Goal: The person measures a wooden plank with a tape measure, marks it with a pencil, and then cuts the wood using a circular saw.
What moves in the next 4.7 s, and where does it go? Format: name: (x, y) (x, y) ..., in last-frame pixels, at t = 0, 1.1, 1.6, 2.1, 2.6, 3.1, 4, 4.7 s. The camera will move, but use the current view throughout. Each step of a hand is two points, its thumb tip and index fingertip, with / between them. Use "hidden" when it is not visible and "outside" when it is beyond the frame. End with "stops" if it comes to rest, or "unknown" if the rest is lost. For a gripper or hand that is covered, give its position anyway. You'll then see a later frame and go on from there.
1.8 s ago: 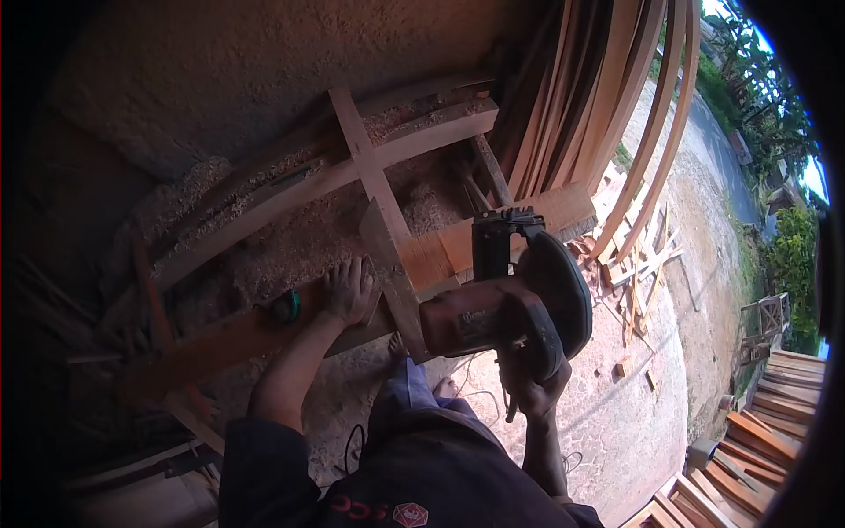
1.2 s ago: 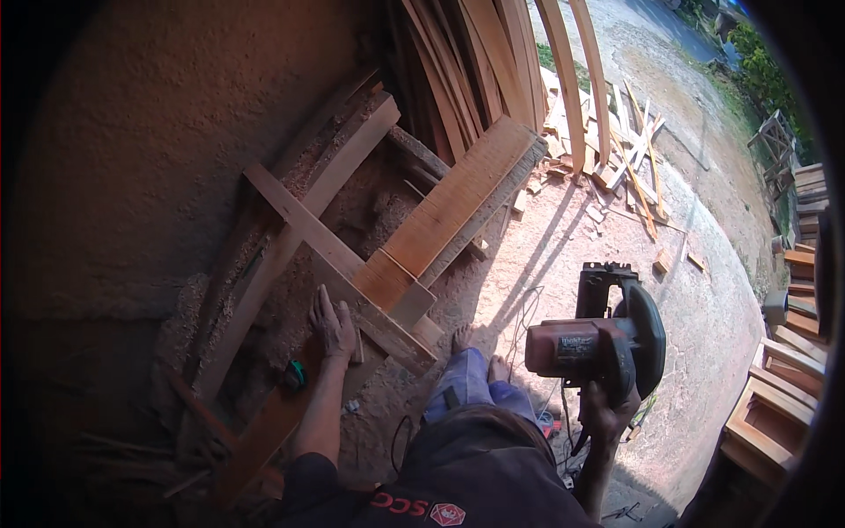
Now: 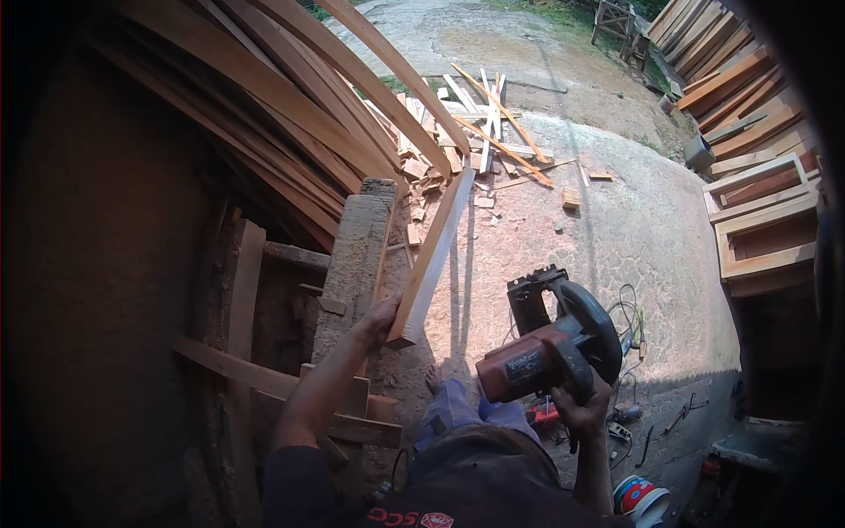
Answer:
circular saw: (554, 348) (581, 348) (495, 346) (466, 290) (446, 289) (436, 292) (432, 313) (432, 313)
short wooden offcut: (432, 257) (491, 244) stops
left hand: (402, 290)/(418, 301) (474, 365)/(464, 360) (380, 446)/(364, 436) (335, 432)/(303, 428) (319, 445)/(300, 439) (325, 472)/(297, 462) (326, 445)/(305, 440) (334, 418)/(309, 411)
right hand: (555, 390)/(563, 374) (570, 389)/(575, 369) (517, 343)/(512, 330) (463, 316)/(449, 280) (469, 331)/(458, 328) (442, 321)/(438, 315) (451, 366)/(450, 363) (303, 441)/(292, 438)

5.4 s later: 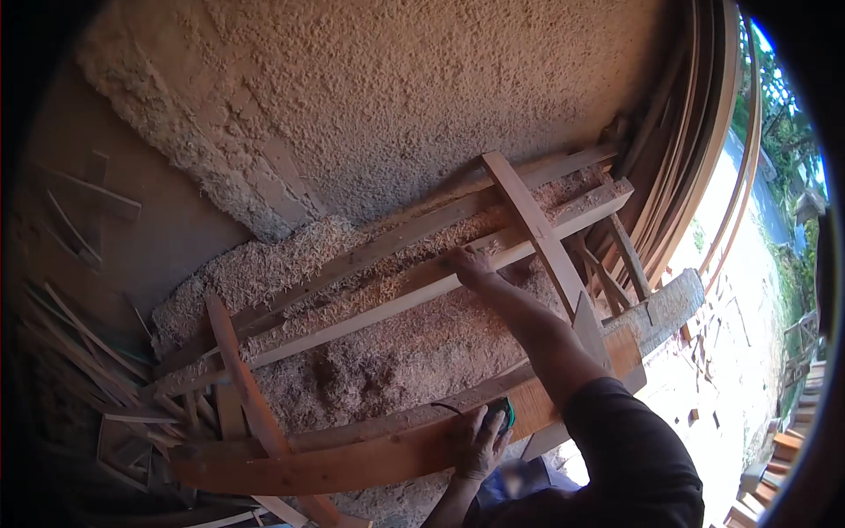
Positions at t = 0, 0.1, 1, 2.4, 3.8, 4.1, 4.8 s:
green and black tape measure: (499, 416) (497, 417) (474, 416) (546, 409) (407, 459) stops
wooden cross-shaped saw guide: (589, 346) (589, 346) (585, 369) (560, 200) stops
green pencil: hidden hidden (648, 416) (600, 385) (592, 402) (514, 444) (493, 444)
left hand: (507, 433)/(498, 414) (506, 433)/(496, 413) (493, 423)/(467, 408) (562, 414)/(535, 391) (421, 454)/(409, 457) (423, 453)/(411, 455) (426, 450)/(417, 450)
right hand: (454, 268)/(442, 262) (446, 269)/(441, 266) (608, 426)/(604, 433) (564, 397)/(551, 389) (587, 358)/(555, 375) (484, 423)/(482, 422) (470, 437)/(469, 434)

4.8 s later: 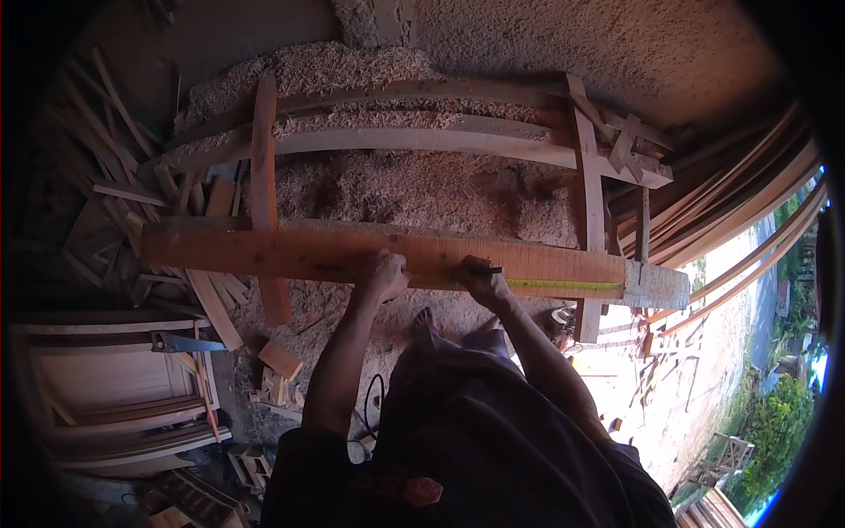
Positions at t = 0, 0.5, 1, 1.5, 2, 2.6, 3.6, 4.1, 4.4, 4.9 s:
long wooden plank: (383, 255) (383, 255) (383, 255) (383, 255) (383, 255) (383, 255) (435, 256) (494, 261) (504, 267) (510, 273)
green and black tape measure: (393, 275) (392, 275) (393, 275) (393, 275) (447, 307) (327, 242) hidden hidden hidden (537, 268)
green pencil: (488, 271) (483, 271) (484, 271) (483, 271) (522, 316) (524, 311) (593, 287) (656, 304) (651, 303) (648, 253)
left hand: (408, 275)/(399, 272) (409, 275)/(397, 273) (408, 276)/(397, 273) (409, 276)/(398, 273) (468, 302)/(460, 302) (351, 249)/(333, 237) (383, 285)/(416, 229) (519, 293)/(554, 250) (528, 294)/(559, 255) (533, 284)/(540, 243)
right hand: (456, 277)/(456, 274) (456, 275)/(455, 274) (455, 273)/(455, 274) (453, 273)/(454, 271) (507, 306)/(488, 323) (509, 314)/(498, 313) (584, 276)/(577, 297) (657, 292)/(642, 296) (652, 293)/(635, 299) (644, 246)/(631, 255)

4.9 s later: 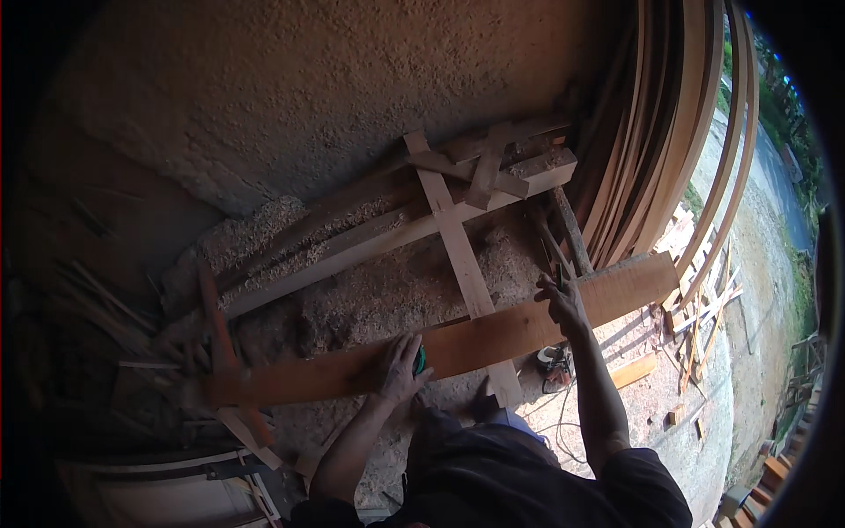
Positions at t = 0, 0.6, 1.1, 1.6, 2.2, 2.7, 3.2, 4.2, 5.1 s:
long wooden plank: (449, 350) (477, 342) stops
green and black tape measure: (417, 359) (373, 354) (360, 363) (352, 368) stops
wooden cross-shaped saw guide: (477, 174) (482, 173) (490, 318) (513, 352) (518, 343) stops
green pencil: (558, 277) (520, 184) (550, 378) (550, 399) (547, 394) (546, 391) (547, 391) (537, 313) (550, 338)
left hand: (430, 370)/(417, 333) (388, 355)/(370, 335) (374, 364)/(356, 341) (490, 373)/(473, 321) (494, 356)/(479, 310) stops
right hand: (545, 275)/(541, 289) (495, 185)/(495, 186) (528, 384)/(528, 387) (533, 405)/(529, 403) (534, 398)/(532, 402) (532, 397)/(530, 399) (533, 397)/(531, 400) (536, 316)/(535, 310) (537, 344)/(538, 346)

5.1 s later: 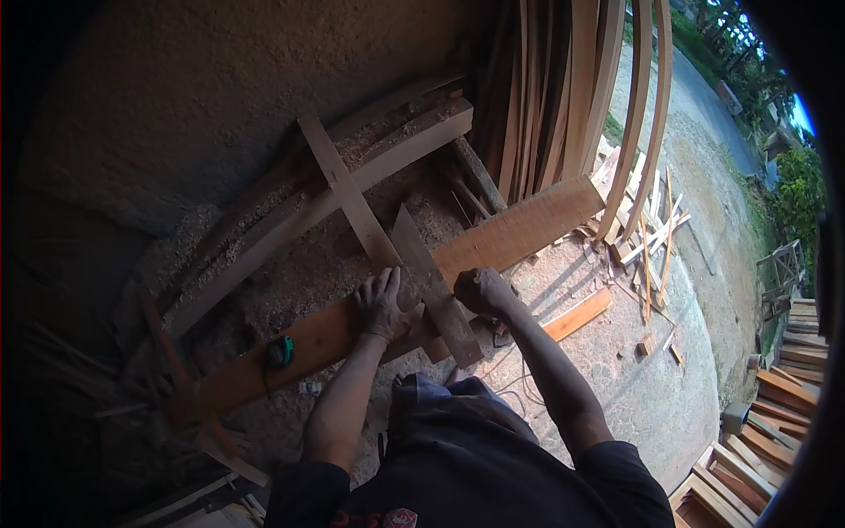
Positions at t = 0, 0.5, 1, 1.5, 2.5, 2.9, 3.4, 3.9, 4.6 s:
wooden cross-shaped saw guide: (433, 288) (433, 284) (392, 305) (390, 304) (389, 303) (384, 309) (400, 292) (402, 294) (363, 329)
green pencil: (473, 280) (478, 332) (431, 348) (430, 348) (427, 347) (462, 329) (311, 346) hidden hidden
left hand: (423, 307)/(394, 268) (422, 308)/(395, 264) (380, 327)/(355, 283) (379, 326)/(355, 283) (378, 325)/(351, 284) (375, 328)/(347, 289) (387, 322)/(366, 286) (386, 320)/(363, 287) (361, 335)/(331, 294)
right hand: (460, 288)/(463, 291) (475, 335)/(477, 332) (420, 348)/(423, 340) (420, 349)/(424, 342) (418, 348)/(421, 341) (460, 335)/(455, 326) (323, 340)/(312, 336) (333, 336)/(328, 320) (487, 351)/(489, 350)

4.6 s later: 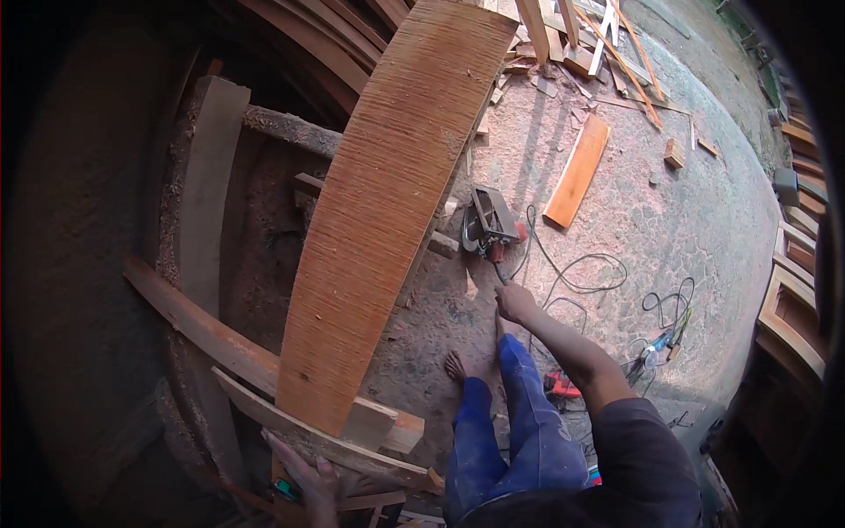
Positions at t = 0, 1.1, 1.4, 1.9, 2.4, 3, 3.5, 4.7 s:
circular saw: (490, 224) (498, 207) (516, 283) (519, 488) outside outside (389, 526) (349, 513)
wooden cross-shaped saw guide: (323, 444) (293, 460) (329, 431) (331, 402) (329, 395) (320, 397) (316, 396) (313, 398)
left hand: (323, 458)/(270, 436) (316, 456)/(267, 438) (332, 447)/(278, 427) (337, 423)/(281, 405) (337, 418)/(282, 402) (342, 421)/(284, 404) stops
right hand: (496, 300)/(498, 295) (495, 246)/(491, 238) (519, 283)/(508, 254) (543, 472)/(549, 442) (479, 522)/(475, 497) (449, 521)/(449, 496) (456, 516)/(448, 491) (416, 513)/(386, 484)

